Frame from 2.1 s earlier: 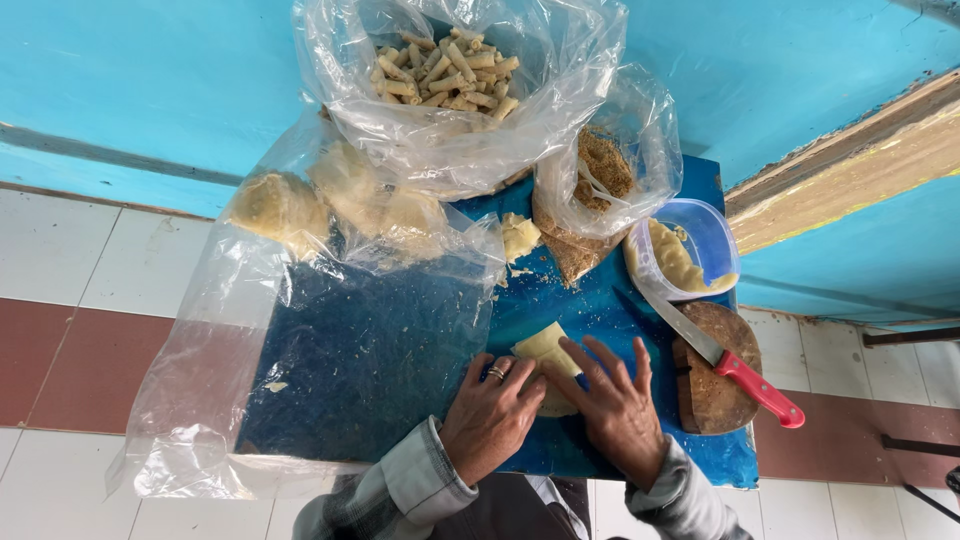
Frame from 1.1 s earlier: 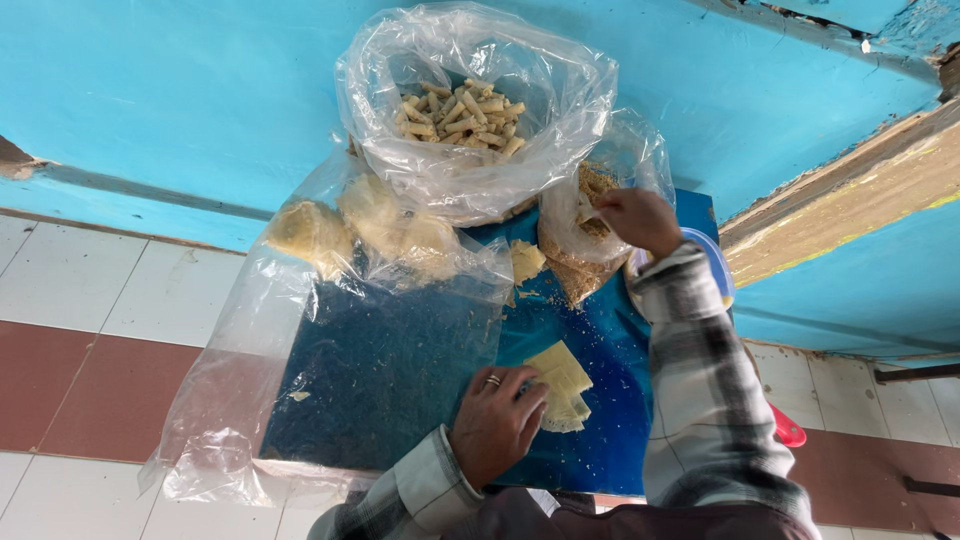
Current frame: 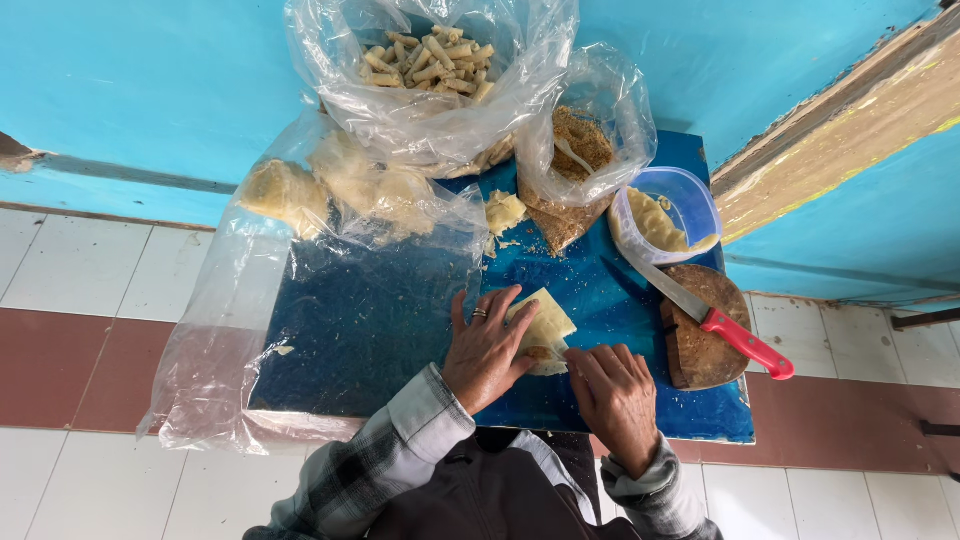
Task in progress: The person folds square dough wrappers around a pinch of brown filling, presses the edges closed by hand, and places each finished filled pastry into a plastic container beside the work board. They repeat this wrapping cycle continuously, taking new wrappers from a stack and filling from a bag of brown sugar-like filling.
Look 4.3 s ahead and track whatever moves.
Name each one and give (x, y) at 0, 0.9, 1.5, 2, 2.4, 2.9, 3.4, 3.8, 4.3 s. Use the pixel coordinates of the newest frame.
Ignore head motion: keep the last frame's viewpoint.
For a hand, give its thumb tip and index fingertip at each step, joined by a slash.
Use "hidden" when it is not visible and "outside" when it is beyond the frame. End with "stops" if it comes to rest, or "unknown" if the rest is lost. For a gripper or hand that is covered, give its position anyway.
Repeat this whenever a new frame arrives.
small clear plastic spoon: (552, 354) (576, 329) (591, 163) stops
left hand: (533, 365)/(534, 303) (505, 372)/(503, 338) (513, 366)/(510, 351) (521, 369)/(516, 361) (524, 376)/(524, 361) (521, 379)/(534, 368) (523, 358)/(533, 348) stops
right hand: (571, 364)/(569, 354) (606, 338)/(597, 328) (578, 339)/(585, 338) (560, 379)/(569, 372) (556, 382)/(568, 374) (546, 392)/(551, 369) (544, 370)/(544, 361) (541, 360)/(546, 349) (546, 358)/(544, 347)

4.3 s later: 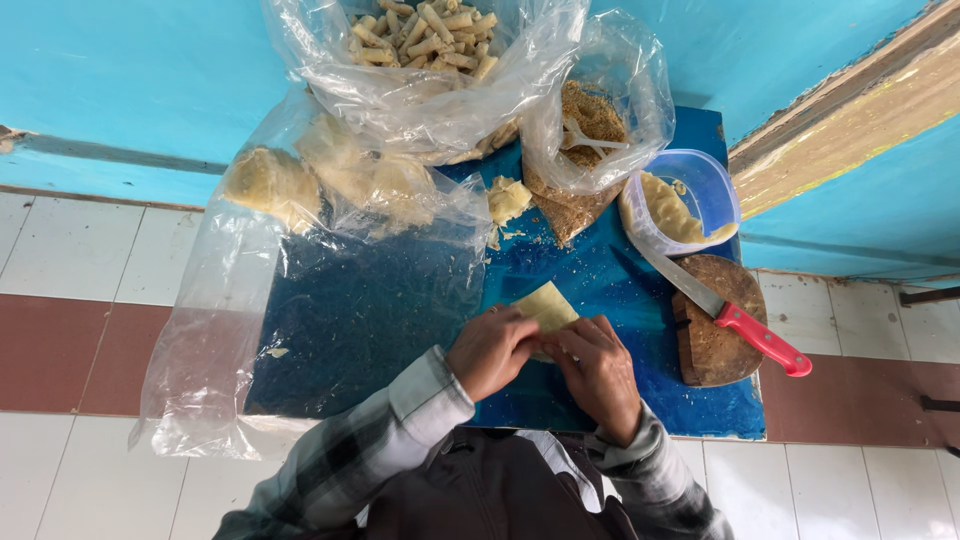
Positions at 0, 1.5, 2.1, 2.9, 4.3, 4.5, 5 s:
small clear plastic spoon: (600, 144) (600, 144) (600, 144) hidden (611, 137) (631, 153) (574, 331)
dough wrapper rolled into a pastry: (540, 341) (545, 328) (553, 311) (515, 16) hidden hidden hidden
left hand: (534, 346)/(531, 340) (537, 335)/(538, 325) (540, 326)/(542, 312) (547, 324)/(543, 310) (536, 324)/(529, 317) (530, 316)/(523, 312) (546, 343)/(547, 270)
right hand: (551, 349)/(548, 338) (551, 339)/(558, 328) (560, 327)/(562, 309) (577, 85)/(572, 33) (634, 131)/(631, 133) (657, 153)/(647, 161) (596, 330)/(593, 323)

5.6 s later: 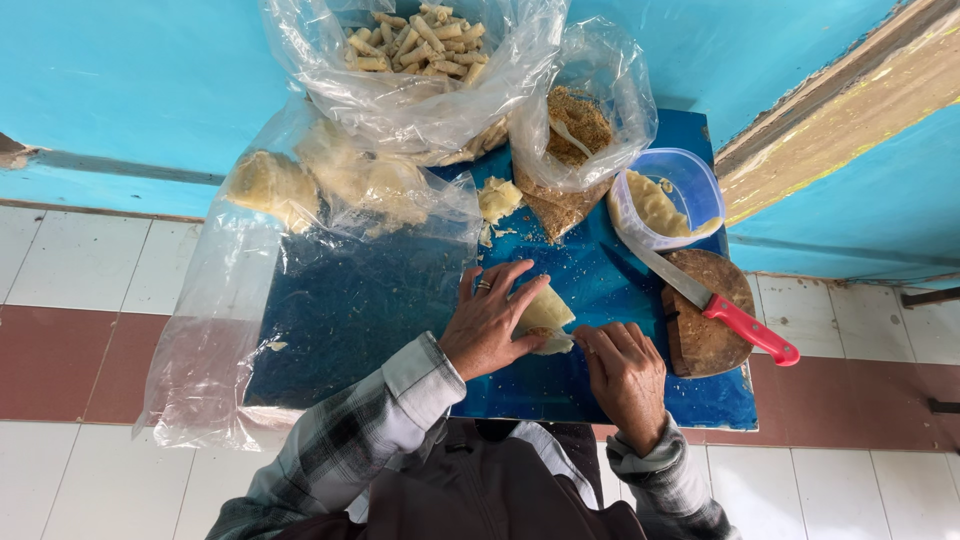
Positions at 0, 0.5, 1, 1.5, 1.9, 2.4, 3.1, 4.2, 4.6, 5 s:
small clear plastic spoon: (562, 339) (560, 338) (565, 337) (566, 340) (573, 338) (606, 146) (581, 148) stops
dough wrapper rolled into a pastry: (549, 341) (548, 341) (548, 342) (547, 343) (550, 342) (550, 339) (553, 341) (536, 348) (531, 348) (534, 335)
left hand: (541, 347)/(541, 280) (534, 349)/(542, 284) (534, 338)/(538, 284) (524, 349)/(533, 297) (527, 345)/(531, 298) (524, 328)/(517, 319) (521, 345)/(517, 329) (519, 355)/(528, 340) (523, 350)/(533, 336) (532, 349)/(530, 330)
right hand: (586, 339)/(579, 333) (584, 345)/(577, 335) (590, 344)/(584, 335) (593, 348)/(587, 337) (598, 344)/(596, 335) (651, 172)/(638, 166) (584, 327)/(594, 327) (545, 368)/(547, 339) (538, 365)/(544, 341) (543, 336)/(544, 326)

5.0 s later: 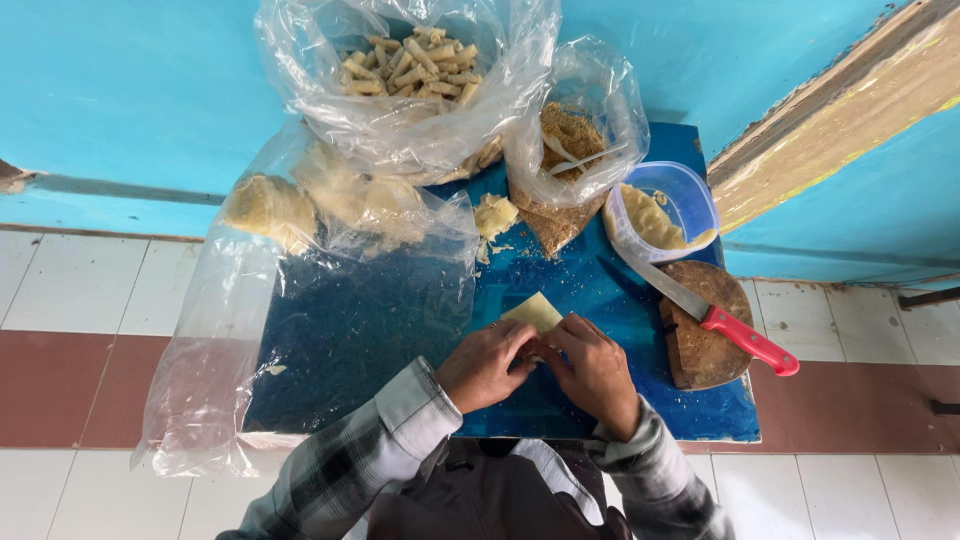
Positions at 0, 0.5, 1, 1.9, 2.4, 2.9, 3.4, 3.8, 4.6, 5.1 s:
dough wrapper rolled into a pastry: (534, 349) (533, 345) (535, 342) (532, 333) (535, 329) (542, 323) (539, 314) (541, 307) hidden hidden
left hand: (532, 363)/(529, 344) (531, 342)/(530, 333) (529, 344)/(529, 339) (526, 333)/(519, 319) (525, 333)/(527, 329) (526, 328)/(529, 324) (528, 319)/(529, 313) (537, 305)/(531, 300) (531, 327)/(536, 318) (532, 313)/(530, 303)
right hand: (543, 350)/(543, 340) (537, 365)/(543, 351) (543, 348)/(546, 335) (544, 342)/(546, 336) (546, 340)/(548, 330) (545, 333)/(552, 316) (552, 325)/(546, 314) (552, 320)/(548, 297) (556, 170)/(558, 148) (558, 333)/(559, 321)

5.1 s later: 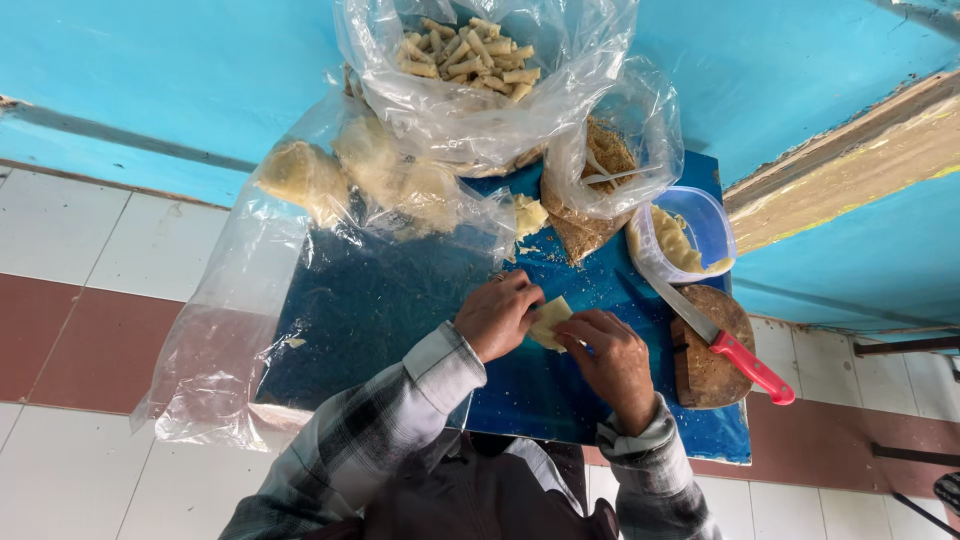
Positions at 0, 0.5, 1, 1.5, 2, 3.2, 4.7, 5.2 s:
stack of square dough wrappers: (550, 324) (562, 321) (558, 329) (562, 337) (560, 325) (558, 321) (567, 342) (564, 337)
left hand: (536, 317)/(535, 306) (536, 321)/(542, 290) (537, 320)/(535, 307) (542, 332)/(538, 324) (553, 319)/(541, 308) (528, 306)/(537, 288) (518, 367)/(544, 327) (516, 367)/(528, 345)
right hand: (560, 338)/(563, 328) (586, 295)/(584, 290) (559, 364)/(555, 349) (585, 339)/(582, 326) (573, 344)/(576, 329) (587, 331)/(583, 327) (550, 359)/(560, 334) (554, 359)/(556, 347)

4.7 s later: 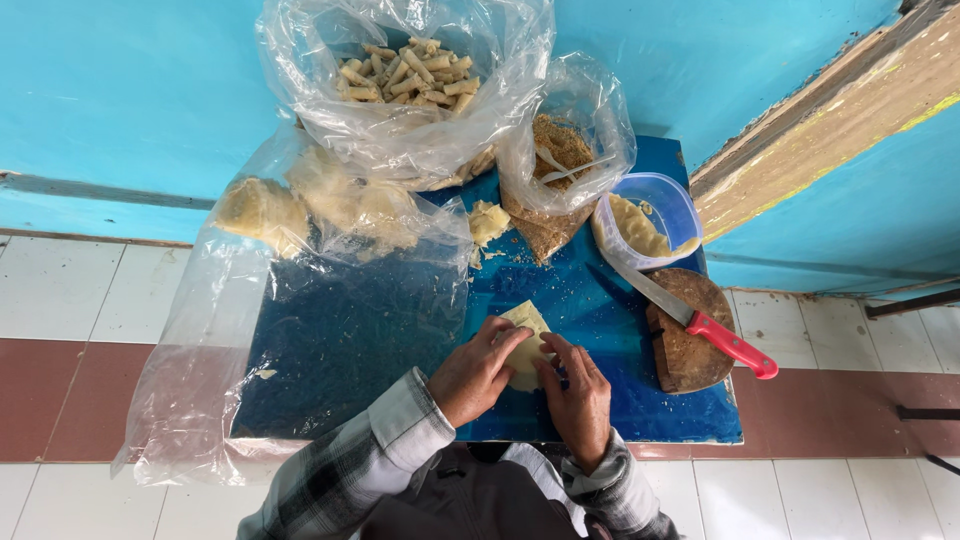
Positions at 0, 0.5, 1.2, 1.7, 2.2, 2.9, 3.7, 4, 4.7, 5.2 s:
left hand: (508, 372)/(528, 329) (506, 372)/(516, 349) (518, 376)/(520, 362) (518, 372)/(518, 363) (517, 371)/(518, 359) (515, 370)/(517, 365) (516, 373)/(519, 366) (517, 373)/(521, 365) (516, 370)/(518, 365) (525, 370)/(526, 359)
right hand: (538, 361)/(545, 335) (542, 360)/(542, 348) (626, 272)/(647, 242) (629, 271)/(649, 263) (644, 269)/(647, 235) (580, 338)/(546, 312) (590, 341)/(554, 336) (590, 338)/(556, 329) (595, 346)/(557, 327) (590, 174)/(598, 168)

